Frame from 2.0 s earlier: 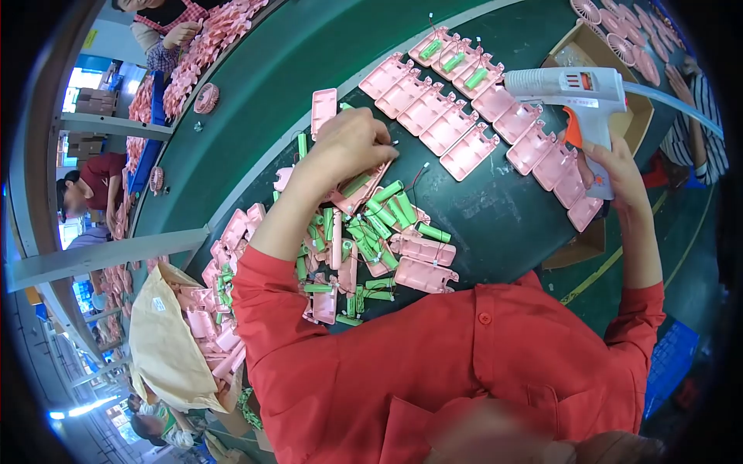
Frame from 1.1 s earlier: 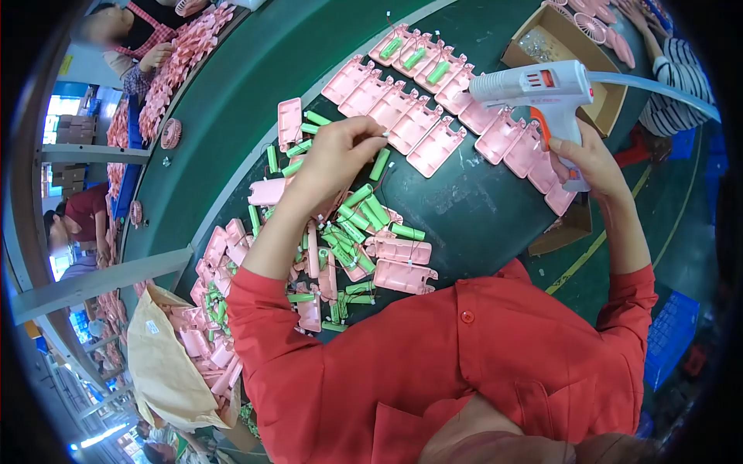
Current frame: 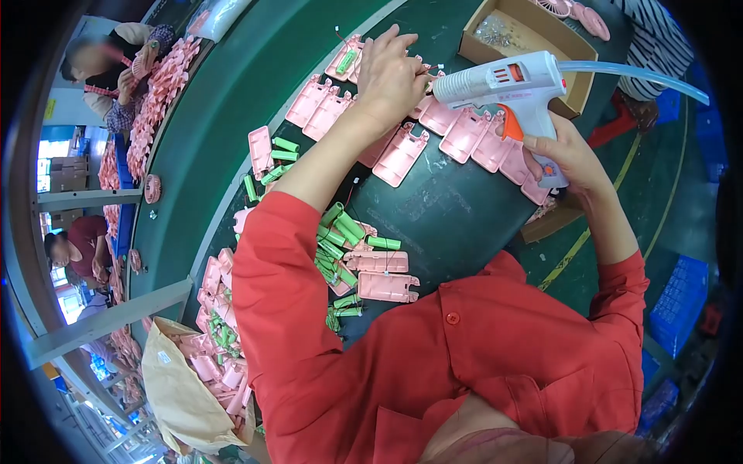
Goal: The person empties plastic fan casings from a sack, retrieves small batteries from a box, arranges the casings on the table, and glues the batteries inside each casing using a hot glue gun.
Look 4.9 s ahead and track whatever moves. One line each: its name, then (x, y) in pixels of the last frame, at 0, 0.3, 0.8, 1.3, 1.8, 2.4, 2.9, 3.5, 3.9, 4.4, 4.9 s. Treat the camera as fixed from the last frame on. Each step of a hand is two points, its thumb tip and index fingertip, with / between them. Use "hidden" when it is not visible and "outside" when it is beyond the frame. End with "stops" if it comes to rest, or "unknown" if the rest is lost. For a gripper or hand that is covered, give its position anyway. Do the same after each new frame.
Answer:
white hot glue gun: (518, 89) (518, 88) (505, 78) (515, 90) (534, 112) (536, 115) (539, 115) (551, 121) (546, 111) (548, 117) (564, 132)
green battery with wire: (394, 114) (419, 97) stops
green battery with wire: (332, 213) (332, 213) (332, 213) (361, 212) (392, 210) (406, 200) (419, 191) (435, 139) (443, 110) stops
left hand: (426, 75)/(419, 69) (420, 75)/(415, 66) (342, 165)/(335, 155) (354, 201)/(349, 194) (391, 183)/(387, 183) (403, 217)/(407, 205) (411, 173)/(410, 168) (450, 92)/(451, 88) (416, 97)/(416, 90) (336, 210)/(325, 202) (339, 197)/(340, 182)
right hand: (527, 137)/(512, 124) (526, 137)/(515, 129) (512, 127)/(506, 121) (521, 141)/(515, 134) (543, 161)/(531, 149) (542, 165)/(533, 153) (545, 164)/(531, 151) (554, 169)/(539, 154) (546, 160)/(535, 150) (548, 162)/(537, 154) (566, 181)/(552, 164)

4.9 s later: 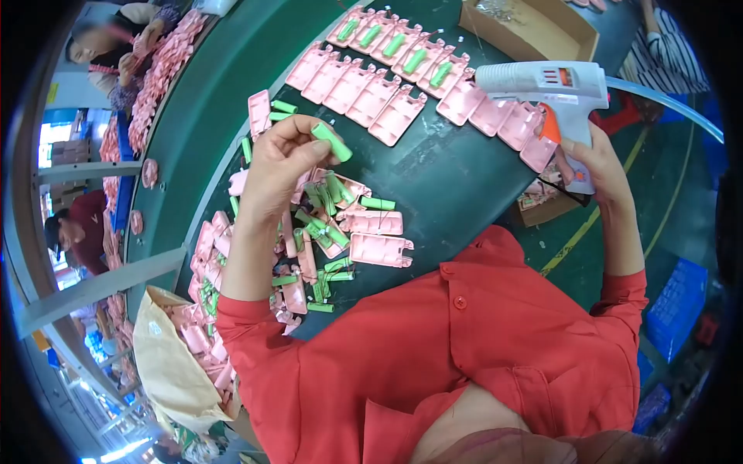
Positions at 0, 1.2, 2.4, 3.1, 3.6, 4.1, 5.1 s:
white hot glue gun: (562, 94) (561, 112) (573, 122) (560, 110) (568, 126) (575, 157) (582, 152)
green battery with wire: (332, 143) (439, 187) hidden (460, 102) stops
left hand: (331, 145)/(333, 132) (435, 190)/(436, 161) (469, 88)/(475, 84) (397, 148)/(391, 142) (385, 159)/(392, 150) (375, 155)/(380, 151) (390, 160)/(395, 133)
right hand: (565, 141)/(550, 128) (565, 159)/(553, 144) (574, 170)/(560, 155) (556, 158)/(547, 146) (563, 174)/(556, 160) (566, 201)/(560, 190) (569, 195)/(563, 182)

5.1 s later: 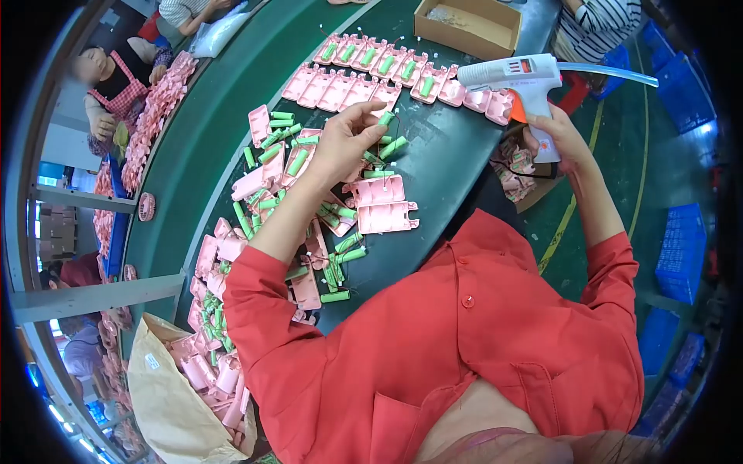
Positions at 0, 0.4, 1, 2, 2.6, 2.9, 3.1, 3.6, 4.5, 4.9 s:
green battery with wire: (392, 147) (392, 147) (392, 147) (427, 174) (421, 118) (420, 135) (428, 120) (448, 86) (453, 88) (453, 88)
green battery with wire: (384, 119) (377, 118) (389, 142) (351, 128) stops
left hand: (382, 126)/(382, 107) (378, 127)/(376, 108) (380, 115)/(386, 118) (417, 173)/(433, 167) (417, 112)/(408, 115) (415, 133)/(425, 115) (419, 145)/(433, 132) (447, 74)/(448, 68) (444, 73)/(444, 61) (398, 144)/(396, 136)

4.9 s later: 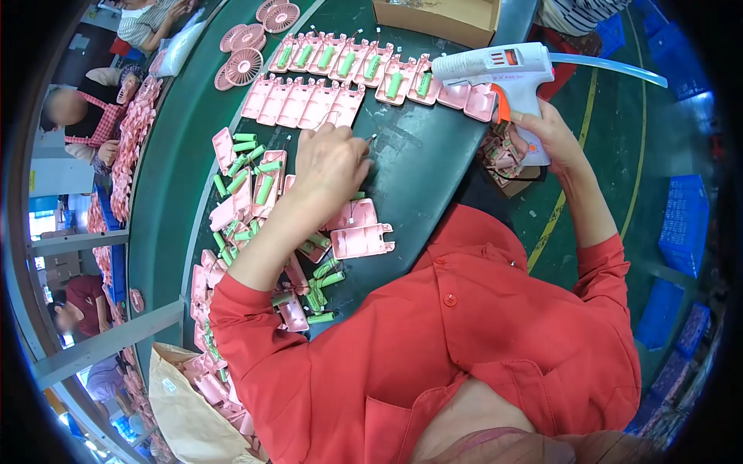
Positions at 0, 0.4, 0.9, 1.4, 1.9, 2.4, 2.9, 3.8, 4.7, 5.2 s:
white hot glue gun: (512, 73) (521, 79) (541, 98) (545, 96) (546, 96) (546, 96) (551, 99) (544, 91) (564, 107) (568, 117)
green battery with wire: (363, 168) (379, 161) (399, 153) (418, 146) (436, 140) (446, 115) (456, 89) (453, 82) stops
green battery with wire: hidden hidden hidden (341, 159) (341, 159) (341, 159) (341, 159) (341, 159) (403, 138) (429, 124)
left hand: (362, 163)/(360, 153) (372, 168)/(370, 158) (410, 154)/(403, 146) (433, 153)/(420, 150) (442, 145)/(434, 127) (441, 156)/(439, 151) (455, 71)/(451, 67) (396, 78)/(392, 73) (392, 140)/(386, 136) (414, 149)/(418, 144)
right hand: (513, 113)/(507, 111) (522, 119)/(516, 120) (546, 140)/(536, 134) (547, 137)/(537, 133) (547, 136)/(535, 130) (547, 137)/(536, 125) (552, 140)/(538, 126) (543, 132)/(531, 122) (566, 146)/(550, 139) (567, 157)/(558, 152)

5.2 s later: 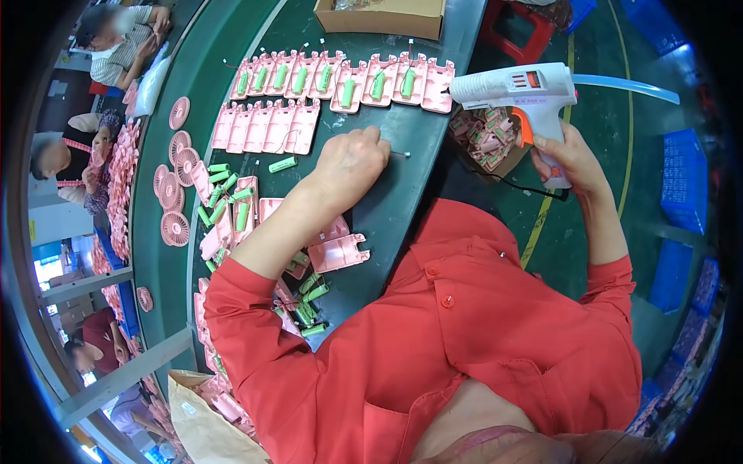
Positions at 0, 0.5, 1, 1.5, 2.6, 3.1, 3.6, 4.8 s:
white hot glue gun: (532, 94) (536, 93) (540, 90) (536, 90) (529, 84) (528, 84) (519, 76) (432, 48)
green battery with wire: (347, 93) (347, 93) (347, 93) (347, 93) (350, 76) (350, 68) stops
green battery with wire: (388, 126) (413, 108) (438, 91) (435, 81) stops
pink plastic fan casing: (348, 89) (348, 89) (348, 89) (348, 89) (351, 72) (351, 65) stops
left hand: (374, 156)/(378, 150) (440, 70)/(433, 66) (431, 69)/(428, 59) (426, 122)/(428, 111) (377, 101)/(359, 103) (355, 99)/(337, 100) (288, 93)/(278, 100) (267, 135)/(256, 136)
right hand: (536, 138)/(528, 134) (540, 137)/(526, 130) (542, 134)/(527, 125) (537, 128)/(525, 125) (535, 117)/(518, 117) (535, 121)/(516, 116) (530, 113)/(509, 109) (453, 95)/(433, 90)

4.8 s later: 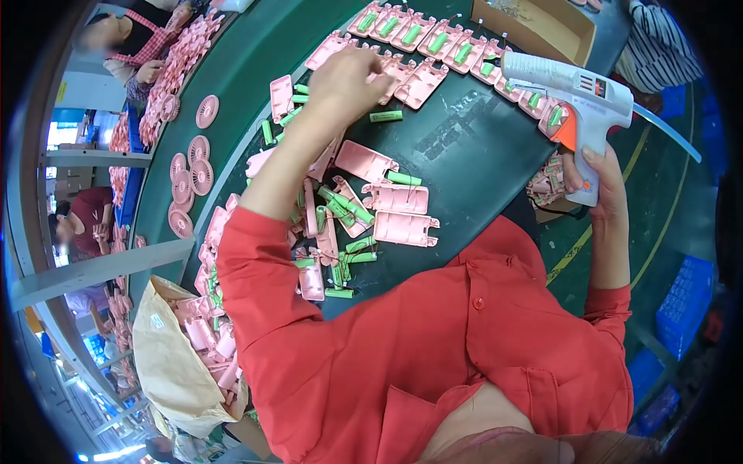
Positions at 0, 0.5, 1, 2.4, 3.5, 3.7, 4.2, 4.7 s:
white hot glue gun: (586, 100) (529, 41) (576, 16) (598, 49) outside outside (345, 18) (356, 18)
green battery with wire: (385, 116) (373, 110) (470, 154) hidden (299, 49) (291, 57) (287, 61) (305, 54)
left hand: (391, 83)/(376, 78) (369, 112)/(361, 101) (457, 155)/(464, 140) (552, 146)/(553, 138) (301, 53)/(297, 46) (289, 40)/(291, 43) (281, 45)/(283, 49) (300, 39)/(297, 39)
right hand: (587, 147)/(566, 130) (542, 91)/(524, 90) (593, 67)/(551, 59) (608, 97)/(585, 88) (459, 15)/(451, 23) (408, 21)/(407, 29) (362, 50)/(371, 51) (372, 52)/(378, 50)

